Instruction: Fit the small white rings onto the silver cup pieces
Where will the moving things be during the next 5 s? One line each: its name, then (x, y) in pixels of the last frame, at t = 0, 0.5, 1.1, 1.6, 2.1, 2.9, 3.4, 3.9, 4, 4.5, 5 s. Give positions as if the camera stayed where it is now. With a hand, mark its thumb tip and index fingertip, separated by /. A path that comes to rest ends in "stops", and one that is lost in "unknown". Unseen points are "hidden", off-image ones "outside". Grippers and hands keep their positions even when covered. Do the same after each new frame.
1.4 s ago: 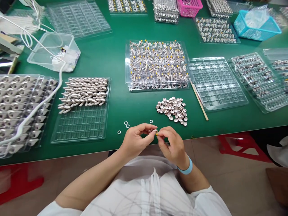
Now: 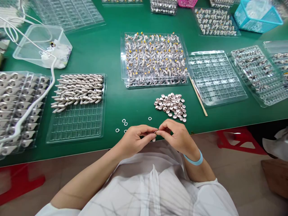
left hand: (155, 134)/(159, 133) (155, 130)/(156, 128) (153, 131)/(155, 130) (153, 128)/(153, 127) (155, 130)/(157, 129) (155, 133)/(156, 132) (156, 134)/(155, 135) (155, 134)/(154, 136) (155, 134)/(154, 137) (154, 133)/(154, 129) (150, 133)/(157, 131)
right hand: (158, 131)/(160, 134) (158, 129)/(156, 132) (157, 131)/(155, 134) (149, 141)/(155, 135) (160, 135)/(157, 132) (158, 132)/(156, 129) (158, 133)/(153, 130) (156, 138)/(152, 130) (156, 138)/(152, 131) (158, 133)/(154, 131) (157, 136)/(152, 127)

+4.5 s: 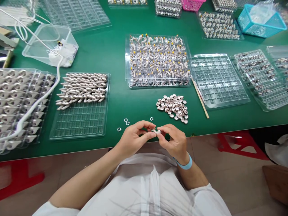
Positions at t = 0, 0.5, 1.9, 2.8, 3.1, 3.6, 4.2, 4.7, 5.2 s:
left hand: (156, 133)/(155, 129) (152, 133)/(159, 131) (151, 136)/(159, 135) (151, 137)/(156, 135) (151, 137)/(155, 134) stops
right hand: (159, 134)/(156, 131) (159, 136)/(154, 127) (159, 137)/(156, 131) (158, 137)/(156, 131) (158, 137)/(156, 131) (158, 137)/(155, 131) (158, 140)/(155, 133) (158, 139)/(154, 134) (158, 137)/(154, 134)

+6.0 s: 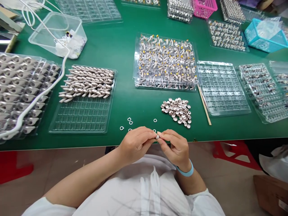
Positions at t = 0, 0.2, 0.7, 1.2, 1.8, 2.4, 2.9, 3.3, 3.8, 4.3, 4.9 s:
silver cup piece with stem and yellow tab: (158, 137) (157, 136) (157, 132) (158, 131) (157, 133) (157, 133) (157, 133) (152, 130) (60, 102) (66, 99) (68, 98)
left hand: (155, 137)/(157, 137) (154, 137)/(160, 134) (152, 135)/(159, 132) (154, 135)/(160, 131) (152, 137)/(158, 137) (152, 137)/(158, 139) (150, 135)/(157, 138) (148, 131)/(152, 131) (60, 104)/(58, 100) (70, 101)/(71, 102) (72, 100)/(69, 102)
right hand: (160, 140)/(157, 138) (160, 139)/(157, 137) (159, 137)/(156, 129) (159, 137)/(154, 131) (159, 139)/(153, 131) (159, 139)/(152, 133) (157, 138)/(152, 134) (160, 139)/(155, 125) (163, 134)/(158, 126) (164, 132)/(159, 126) (163, 132)/(157, 128)

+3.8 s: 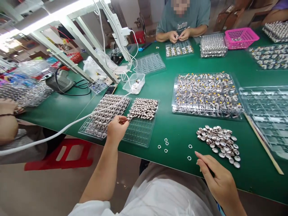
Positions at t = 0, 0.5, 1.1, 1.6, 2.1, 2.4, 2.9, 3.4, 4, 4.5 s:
left hand: (128, 121)/(127, 118) (131, 120)/(131, 120) (133, 119)/(131, 120) (181, 133)/(183, 129) (192, 96)/(190, 88) (194, 95)/(192, 87) (194, 95)/(191, 93) (195, 95)/(191, 95) (195, 94)/(191, 92) (199, 91)/(192, 95)

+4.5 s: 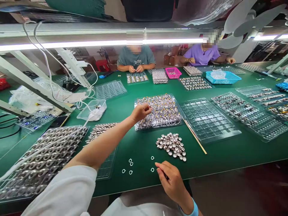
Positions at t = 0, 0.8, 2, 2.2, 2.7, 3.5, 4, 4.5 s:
silver cup piece with stem and yellow tab: (150, 109) (153, 159) (156, 169) (159, 170) (158, 168) (158, 172) (157, 178) (155, 175)
small bunch of silver stemmed pieces with yellow tabs: (148, 110) (146, 151) (147, 154) stops
left hand: (151, 109)/(148, 112) (151, 159)/(150, 159) (153, 168)/(154, 163) (153, 170)/(155, 169) (156, 170)/(156, 169) (154, 170)/(156, 175) (154, 175)/(155, 181) (151, 174)/(153, 178)
right hand: (160, 170)/(154, 166) (164, 166)/(159, 159) (162, 177)/(157, 166) (156, 175)/(155, 163) (160, 171)/(158, 170) (161, 171)/(161, 175) (158, 175)/(160, 179) (157, 174)/(159, 178)

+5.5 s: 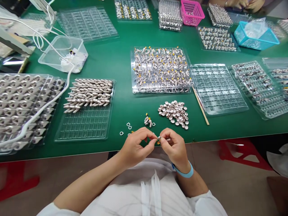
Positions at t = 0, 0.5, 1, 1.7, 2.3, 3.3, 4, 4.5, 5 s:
silver cup piece with stem and yellow tab: (159, 139) (158, 142) (156, 145) (181, 146) (180, 146) (164, 136) (162, 136) (163, 137) (162, 134)
small white ring: hidden (157, 141) (152, 141) (139, 135) (129, 131) stops
left hand: (155, 139)/(157, 142) (155, 140)/(156, 146) (147, 138)/(148, 143) (152, 123)/(156, 121) (174, 123)/(172, 125) (158, 136)/(161, 131) (158, 136)/(162, 133) (158, 138)/(163, 135) (160, 136)/(159, 135)
right hand: (161, 139)/(162, 142) (159, 141)/(161, 144) (157, 144)/(158, 146) (180, 144)/(182, 147) (180, 143)/(183, 147) (167, 138)/(166, 140) (163, 136)/(163, 139) (162, 137)/(163, 139) (161, 136)/(161, 132)

